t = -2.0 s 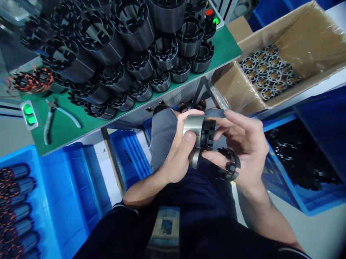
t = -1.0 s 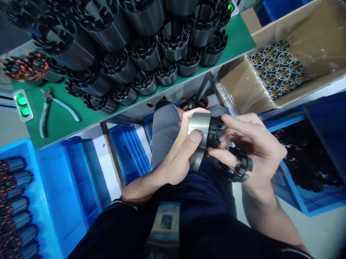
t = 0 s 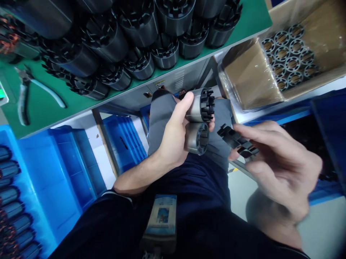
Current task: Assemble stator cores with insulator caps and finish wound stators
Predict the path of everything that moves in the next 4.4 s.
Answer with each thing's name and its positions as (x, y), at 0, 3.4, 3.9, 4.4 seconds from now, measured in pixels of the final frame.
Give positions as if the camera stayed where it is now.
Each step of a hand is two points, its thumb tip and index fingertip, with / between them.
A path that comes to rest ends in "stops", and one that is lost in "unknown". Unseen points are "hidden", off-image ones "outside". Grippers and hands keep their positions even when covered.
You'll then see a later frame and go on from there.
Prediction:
silver stator core: (196, 105) (212, 142) (227, 136) (241, 133)
silver stator core: (196, 138) (210, 159) (225, 159) (242, 162)
black insulator cap: (207, 104) hidden hidden (230, 130)
black insulator cap: hidden hidden (332, 152) (273, 146)
black insulator cap: hidden hidden (335, 169) (288, 179)
left hand: (183, 84)/(218, 97) (206, 134)/(216, 142) (240, 130)/(225, 128) (254, 134)/(237, 118)
right hand: (227, 162)/(237, 127) (293, 157)/(281, 144) (326, 151)/(339, 139) (260, 161)/(299, 143)

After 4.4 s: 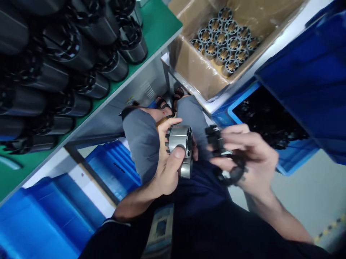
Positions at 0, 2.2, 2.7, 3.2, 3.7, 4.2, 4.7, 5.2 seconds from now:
silver stator core: (180, 140) (153, 160) (147, 153) (134, 138) (117, 137) (116, 136) (117, 138) (129, 137)
silver stator core: (185, 168) hidden (159, 177) (154, 163) (140, 162) (140, 159) (140, 163) (147, 163)
black insulator cap: (168, 140) (142, 158) (136, 154) hidden hidden hidden hidden hidden
black insulator cap: (215, 140) (161, 164) (160, 152) (145, 134) (122, 134) (120, 131) (125, 135) (135, 134)
black insulator cap: (231, 169) (173, 185) (192, 166) (178, 162) (161, 158) (159, 157) (162, 158) (159, 161)
left hand: (179, 142)/(180, 122) (162, 203)/(160, 140) (146, 165)/(152, 138) (98, 143)/(141, 130) (58, 153)/(135, 123) (66, 149)/(132, 139) (63, 147)/(128, 119) (80, 156)/(140, 126)
right hand: (211, 157)/(229, 132) (162, 179)/(158, 150) (173, 151)/(162, 138) (175, 154)/(169, 148) (163, 178)/(164, 138) (162, 176)/(155, 143) (162, 177)/(159, 147) (157, 184)/(156, 150)

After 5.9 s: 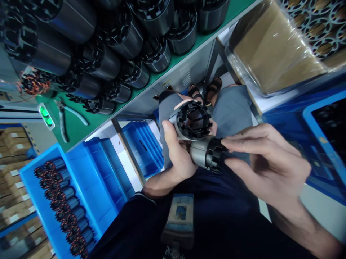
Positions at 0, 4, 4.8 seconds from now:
silver stator core: hidden outside (218, 122)
left hand: (155, 118)/(198, 118) outside (215, 131)/(226, 98)

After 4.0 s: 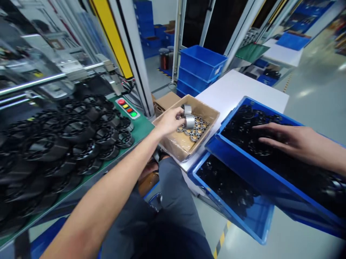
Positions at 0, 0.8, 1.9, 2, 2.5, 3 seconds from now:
silver stator core: (189, 122) (119, 217) (90, 237) (92, 236) (99, 241) (90, 214)
silver stator core: (187, 110) (110, 258) outside outside outside (95, 251)
black insulator cap: hidden (134, 200) (110, 228) (109, 231) (112, 237) (102, 208)
black insulator cap: hidden (143, 204) (121, 227) (119, 230) (120, 239) (109, 241)
left hand: (186, 124)/(187, 118) (108, 230)/(130, 193) (76, 254)/(109, 200) (79, 254)/(112, 200) outside/(118, 205) (62, 222)/(103, 185)
right hand: (260, 139)/(253, 130) (143, 225)/(140, 190) (120, 247)/(111, 220) (123, 245)/(109, 225) (121, 254)/(106, 237) outside/(98, 250)

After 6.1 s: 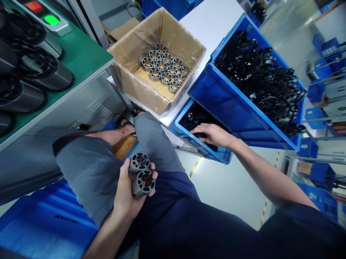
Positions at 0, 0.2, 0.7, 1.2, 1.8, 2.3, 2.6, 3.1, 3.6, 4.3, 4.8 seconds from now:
silver stator core: (139, 163) (138, 162) (118, 164) (82, 174) (87, 175) (90, 176) (91, 178) (96, 169) (44, 180) (7, 205) (1, 216)
silver stator core: (144, 182) (141, 182) (125, 193) (94, 208) (96, 209) (97, 209) (96, 214) (108, 198) (82, 199) (53, 217) (42, 233)
black insulator cap: hidden hidden (99, 168) (63, 185) (69, 184) (73, 183) (75, 184) (82, 175) hidden hidden hidden
black insulator cap: hidden (205, 130) (144, 167) (81, 183) (92, 178) (101, 173) (101, 176) (88, 172) (56, 173) (23, 198) (19, 210)
black insulator cap: hidden hidden (155, 160) (111, 206) (113, 201) (122, 189) (120, 194) (115, 201) (107, 184) (93, 197) (91, 207)
left hand: (132, 160)/(146, 162) (129, 159)/(145, 163) (102, 164)/(125, 152) (67, 183)/(87, 159) unknown
right hand: (197, 137)/(189, 135) (205, 132)/(194, 125) (146, 161)/(128, 149) (96, 203)/(61, 174) (94, 208)/(84, 162) (106, 198)/(92, 159) (103, 198)/(93, 163) (106, 191)/(82, 163) (122, 200)/(98, 181) (112, 210)/(77, 192) (111, 213)/(58, 227)

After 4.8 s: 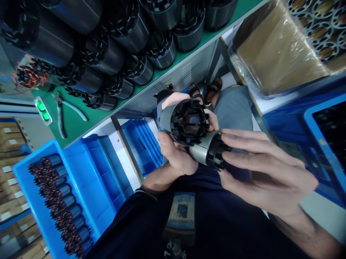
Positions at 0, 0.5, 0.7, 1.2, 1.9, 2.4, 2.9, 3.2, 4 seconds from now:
silver stator core: (178, 121) (172, 125) (173, 125) (184, 121) (191, 113) (233, 119) outside outside outside
silver stator core: (201, 149) (198, 150) (199, 150) (201, 153) (200, 142) (225, 157) (210, 108) (216, 68) outside
black insulator cap: (190, 122) (184, 126) (185, 126) (196, 121) (198, 110) (251, 121) outside outside outside
black insulator cap: (218, 151) (216, 149) (217, 151) (218, 154) (214, 143) (235, 159) (222, 107) hidden hidden
left hand: (136, 141)/(222, 91) (146, 116)/(219, 90) (144, 143)/(195, 100) (158, 121)/(212, 109) (170, 107)/(210, 121) (234, 123)/(237, 103) (252, 51)/(229, 54) (231, 92)/(219, 39) outside
right hand: (214, 164)/(225, 154) (209, 169)/(235, 144) (213, 166)/(228, 145) (211, 168)/(228, 150) (204, 162)/(212, 132) (241, 142)/(232, 74) (266, 4)/outside outside (283, 116)/(292, 100)

